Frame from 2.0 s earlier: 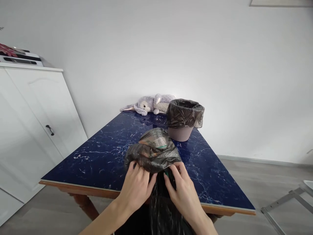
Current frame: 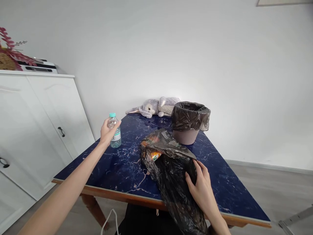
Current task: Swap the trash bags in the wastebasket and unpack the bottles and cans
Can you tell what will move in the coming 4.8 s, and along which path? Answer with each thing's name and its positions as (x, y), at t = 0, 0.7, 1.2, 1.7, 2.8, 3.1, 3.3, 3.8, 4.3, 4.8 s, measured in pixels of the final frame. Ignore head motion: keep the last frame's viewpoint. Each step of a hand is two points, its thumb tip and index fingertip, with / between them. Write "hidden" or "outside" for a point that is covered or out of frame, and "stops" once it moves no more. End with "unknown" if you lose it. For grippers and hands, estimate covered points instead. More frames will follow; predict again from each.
loose black trash bag: (171, 175) (170, 163) (174, 173) (175, 177) (169, 180) (167, 172) (173, 172) (170, 172) (173, 174) (165, 174)
clear bottle with teal cap: hidden hidden (172, 163) (106, 162) (97, 132) stops
orange soda can: (155, 155) (155, 155) (155, 155) (155, 155) (155, 155) (155, 155) (153, 154) (151, 152) (131, 150) (82, 156)
left hand: (120, 122)/(113, 119) (172, 179)/(183, 176) (183, 169)/(193, 164) (82, 143)/(101, 141) (115, 145)/(109, 137) (194, 207)/(198, 191) (166, 167)/(169, 162) (153, 159)/(149, 153) (122, 165)/(126, 143) (88, 155)/(76, 153)
right hand: (188, 172)/(192, 160) (190, 173)/(192, 160) (198, 172)/(198, 160) (201, 172)/(201, 163) (195, 169)/(197, 163) (196, 169)/(197, 163) (196, 168)/(197, 163) (197, 167)/(198, 162) (198, 168)/(198, 163) (197, 170)/(198, 164)

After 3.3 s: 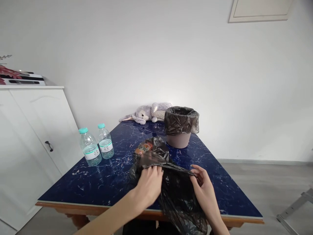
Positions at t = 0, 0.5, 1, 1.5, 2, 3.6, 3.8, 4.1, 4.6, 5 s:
loose black trash bag: (169, 180) (166, 179) (169, 181) (161, 182) (161, 182) (165, 182) (166, 185) (170, 187) stops
orange soda can: (145, 162) (145, 161) (118, 164) (70, 173) stops
orange soda can: (143, 149) (143, 149) (143, 149) (143, 149) (143, 149) (126, 191) (103, 173) (97, 161) (98, 162) (100, 159)
left hand: (161, 175)/(165, 169) (148, 168)/(144, 162) (113, 178)/(118, 154) (78, 170)/(65, 169) (78, 169)/(56, 153) (115, 204)/(123, 171) (95, 183)/(100, 158) (95, 164)/(100, 153) (96, 163)/(108, 148) (95, 161)/(107, 148)
right hand: (191, 173)/(192, 167) (192, 172)/(192, 166) (192, 172)/(193, 167) (192, 174)/(193, 168) (188, 176)/(192, 165) (173, 170)/(167, 158) (180, 172)/(172, 159) (184, 173)/(178, 161) stops

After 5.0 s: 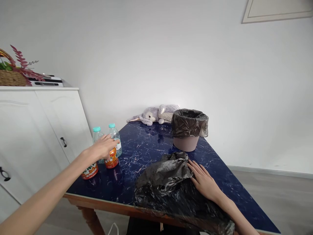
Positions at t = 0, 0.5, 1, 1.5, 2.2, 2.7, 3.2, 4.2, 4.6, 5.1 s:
loose black trash bag: (176, 189) (177, 191) (185, 192) (184, 195) (164, 168) (168, 169) (171, 174) (177, 170) (174, 165) (169, 165)
left hand: (106, 157)/(117, 146) (124, 155)/(127, 142) (160, 177)/(164, 172) (177, 158)/(171, 151) (144, 137)/(142, 137) (140, 138)/(138, 136) (149, 143)/(150, 140) (142, 174)/(143, 171) (147, 162)/(150, 151) (148, 168)/(151, 158)
right hand: (192, 176)/(186, 164) (192, 176)/(186, 163) (210, 176)/(199, 155) (219, 194)/(201, 169) (201, 177)/(190, 159) (172, 210)/(166, 203) (185, 229)/(175, 191) (210, 164)/(201, 164) (194, 164)/(195, 144) (170, 160)/(171, 154)

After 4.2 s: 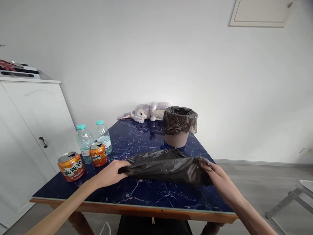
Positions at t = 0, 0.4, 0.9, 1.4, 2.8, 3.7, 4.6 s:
loose black trash bag: (168, 167) (164, 163) (160, 163) (158, 167) (167, 163) (166, 171) (167, 169)
left hand: (133, 173)/(134, 170) (138, 161)/(141, 149) (139, 166)/(142, 157) (123, 173)/(124, 167) (157, 175)/(164, 163) (152, 173)/(153, 173) (163, 175)/(172, 160)
right hand: (198, 159)/(190, 159) (184, 160)/(185, 141) (161, 158)/(162, 151) (163, 161)/(162, 151) (158, 173)/(162, 163) (178, 167)/(179, 174) (159, 174)/(159, 159)

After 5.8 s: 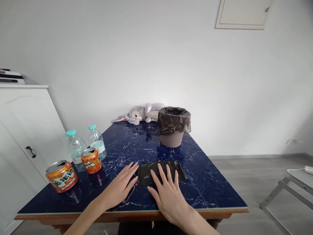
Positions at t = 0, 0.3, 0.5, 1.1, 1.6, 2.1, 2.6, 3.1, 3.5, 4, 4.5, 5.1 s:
loose black trash bag: (162, 172) (167, 168) (183, 164) (187, 157) stops
mauve wastebasket with black liner: (173, 127) (173, 127) (173, 127) (173, 127) (173, 127) (173, 127) (173, 127) (173, 127) (170, 128) (146, 138) (145, 142) (145, 142)
left hand: (135, 181)/(140, 165) (131, 180)/(133, 164) (128, 182)/(131, 168) (123, 185)/(126, 171) (121, 183)/(125, 171) (116, 184)/(120, 180) (115, 183)/(119, 181) (115, 183)/(119, 182) (114, 185)/(119, 183) (114, 185)/(119, 185) (113, 186)/(117, 186) (99, 127)/(97, 127)
right hand: (148, 189)/(150, 171) (153, 184)/(156, 170) (174, 176)/(173, 165) (181, 167)/(179, 158) (179, 182)/(175, 170) (181, 181)/(176, 174) (182, 181)/(175, 175) (178, 123)/(176, 116) (172, 119)/(173, 118) (152, 127)/(154, 127) (170, 149)/(168, 147) (176, 177)/(174, 178)

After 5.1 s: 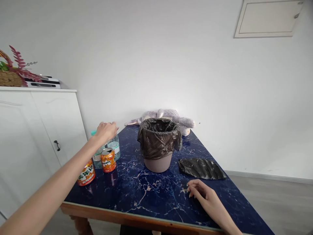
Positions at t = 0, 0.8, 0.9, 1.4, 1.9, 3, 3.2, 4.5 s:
clear bottle with teal cap: (113, 144) (157, 124) (156, 126) hidden hidden hidden hidden hidden
clear bottle with teal cap: (98, 153) (98, 153) (98, 153) (98, 153) (102, 139) hidden hidden hidden
orange soda can: (108, 160) (108, 160) (108, 160) (108, 160) (108, 160) (108, 160) (109, 158) (156, 129)
left hand: (118, 128)/(116, 128) (160, 116)/(162, 114) (160, 124)/(162, 124) (109, 125)/(103, 119) (103, 129)/(101, 126) (118, 155)/(117, 143) (115, 160)/(115, 149) (92, 170)/(95, 157)

